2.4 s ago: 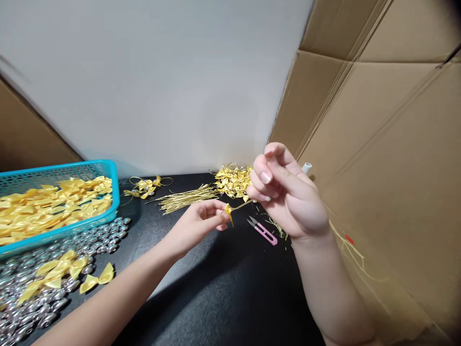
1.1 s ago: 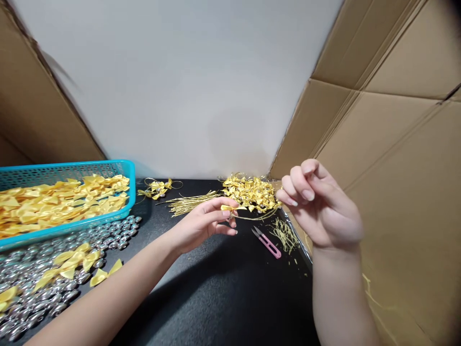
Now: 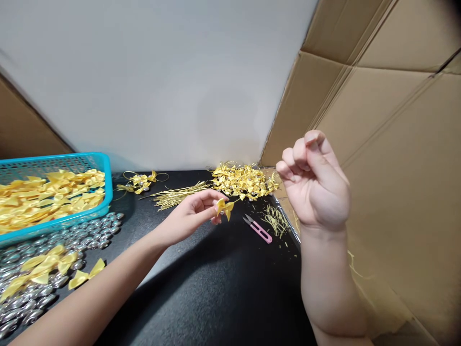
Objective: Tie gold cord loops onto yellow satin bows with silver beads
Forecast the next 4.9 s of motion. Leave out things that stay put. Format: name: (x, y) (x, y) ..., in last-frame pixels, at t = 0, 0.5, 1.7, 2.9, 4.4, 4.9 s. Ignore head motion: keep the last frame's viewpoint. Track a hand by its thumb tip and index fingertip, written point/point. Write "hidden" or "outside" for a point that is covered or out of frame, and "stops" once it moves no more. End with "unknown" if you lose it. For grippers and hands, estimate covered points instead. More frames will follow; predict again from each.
yellow satin bow with silver bead: (225, 208) (238, 230) (230, 212) (192, 175) (207, 189) (208, 190)
needle with yellow thread: (243, 197) (252, 208) (248, 201) (221, 174) (211, 215) (213, 222)
left hand: (224, 207)/(227, 203) (235, 241)/(242, 230) (231, 218)/(227, 221) (180, 191)/(187, 198) (206, 192)/(200, 192) (206, 194)/(201, 195)
right hand: (306, 135)/(308, 149) (293, 137)/(291, 145) (281, 147)/(280, 149) (244, 174)/(241, 180) (212, 203)/(220, 193) (214, 203)/(224, 195)

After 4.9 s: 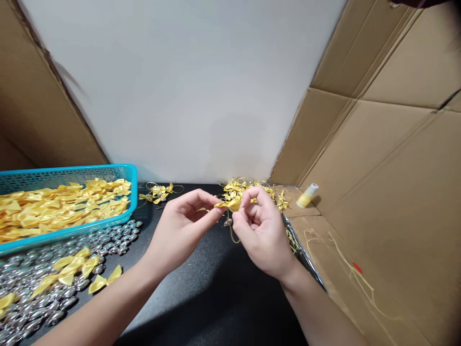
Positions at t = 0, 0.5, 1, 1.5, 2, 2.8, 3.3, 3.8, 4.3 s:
needle with yellow thread: (233, 235) (232, 237) (230, 236) (227, 231) (228, 223) (230, 234) (220, 237) (220, 235) (229, 228)
left hand: (227, 209)/(221, 209) (227, 210)/(221, 210) (227, 209)/(223, 210) (218, 213)/(222, 214) (213, 213)/(219, 214) (214, 215)/(219, 218) (217, 214)/(222, 215) (219, 213)/(223, 215) (223, 211)/(225, 213)
right hand: (234, 218)/(244, 211) (233, 218)/(245, 212) (233, 219)/(245, 213) (232, 217)/(243, 216) (233, 218)/(240, 224) (230, 221)/(233, 207) (222, 225)/(232, 214) (224, 218)/(231, 209) (227, 196)/(232, 198)

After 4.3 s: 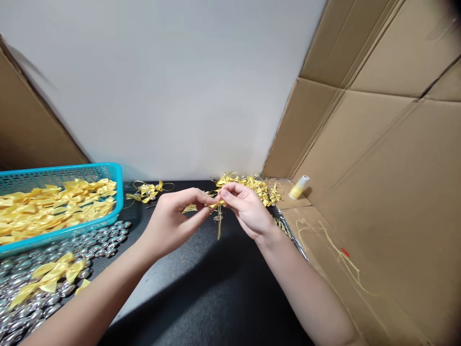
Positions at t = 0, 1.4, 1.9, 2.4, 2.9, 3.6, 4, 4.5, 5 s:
yellow satin bow with silver bead: (218, 204) (236, 216) (237, 218) (243, 228) (244, 232) (243, 230) (241, 229) (240, 231) (242, 238)
needle with yellow thread: (220, 223) (233, 202) (233, 201) (243, 202) (249, 204) (248, 205) (248, 205) (248, 207) (250, 209)
left hand: (213, 206)/(216, 208) (235, 220)/(232, 220) (234, 221)/(232, 221) (243, 230)/(237, 232) (245, 234)/(239, 236) (243, 230)/(244, 226) (241, 230)/(247, 226) (241, 232)/(245, 221) (244, 239)/(249, 240)
right hand: (216, 191)/(222, 193) (228, 182)/(232, 179) (225, 184)/(228, 182) (241, 174)/(245, 172) (255, 168)/(256, 165) (258, 168)/(260, 166) (256, 168)/(260, 168) (256, 174)/(257, 171) (258, 171)/(259, 168)

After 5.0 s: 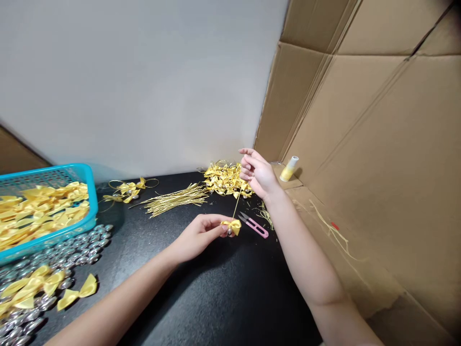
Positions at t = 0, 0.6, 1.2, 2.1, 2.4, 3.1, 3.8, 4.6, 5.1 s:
yellow satin bow with silver bead: (231, 227) (229, 228) (228, 227) (228, 223) (229, 223) (225, 222) (226, 227) (209, 275) (197, 306)
needle with yellow thread: (238, 197) (237, 197) (235, 197) (235, 197) (237, 197) (235, 198) (236, 200) (197, 258) (187, 266)
left hand: (233, 228)/(239, 228) (232, 228)/(237, 233) (232, 232)/(236, 231) (230, 226)/(235, 221) (232, 228)/(230, 227) (230, 230)/(232, 216) (230, 233)/(237, 227) (215, 312)/(209, 282) (222, 324)/(208, 288)
right hand: (243, 156)/(243, 152) (247, 156)/(247, 151) (245, 155)/(244, 152) (243, 161)/(244, 158) (245, 161)/(247, 158) (241, 164)/(245, 162) (242, 165)/(243, 161) (194, 211)/(194, 212) (188, 220)/(187, 219)

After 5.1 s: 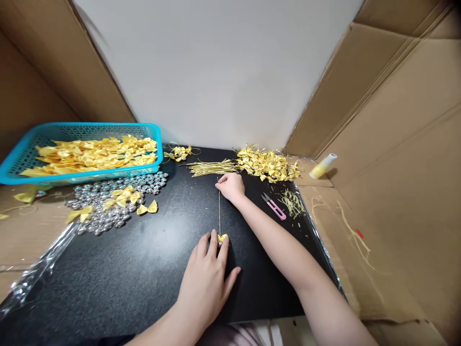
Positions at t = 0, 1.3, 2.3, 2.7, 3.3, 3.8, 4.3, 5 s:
short gold cord: hidden hidden (219, 220) (216, 222) (207, 230) (212, 223) (215, 226) (219, 223)
left hand: (232, 266)/(225, 239) (215, 168)/(214, 175) (215, 218)/(211, 222) (210, 218)/(209, 220) (206, 220)/(208, 225) (205, 223)/(207, 224) (210, 225)/(214, 225) (210, 224)/(215, 222)
right hand: (218, 187)/(217, 185) (229, 169)/(228, 167) (225, 222)/(222, 222) (225, 227)/(226, 228) (199, 263)/(206, 244) (217, 231)/(218, 232) (225, 226)/(221, 231) (226, 226)/(226, 229)

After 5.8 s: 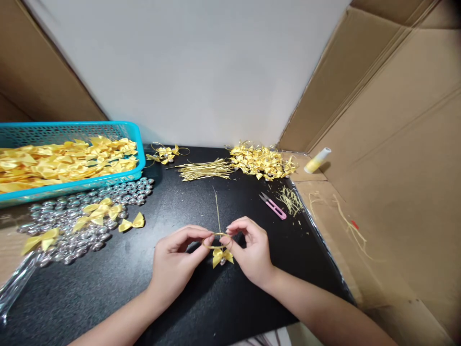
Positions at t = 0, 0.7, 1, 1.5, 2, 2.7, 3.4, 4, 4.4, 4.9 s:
yellow satin bow with silver bead: (223, 257) (223, 257) (223, 257) (223, 257) (223, 257) (223, 254) (219, 237) stops
short gold cord: (218, 241) (227, 249) (218, 246) (220, 246) (224, 245) (225, 241) (225, 249) (227, 251) (224, 255) (222, 256)
left hand: (211, 239)/(213, 240) (217, 243)/(219, 242) (212, 238)/(214, 239) (215, 240)/(217, 242) (218, 240)/(218, 243) (217, 252)/(215, 257) (217, 234)/(215, 231) (220, 236)/(221, 241) (224, 241)/(224, 241) (223, 241)/(222, 244)
right hand: (222, 239)/(226, 234) (224, 235)/(220, 239) (223, 237)/(217, 236) (224, 235)/(220, 240) (222, 236)/(218, 241) (228, 236)/(227, 242) (226, 234)/(223, 241) (228, 233)/(226, 240) (227, 237)/(224, 244) (225, 237)/(225, 244)

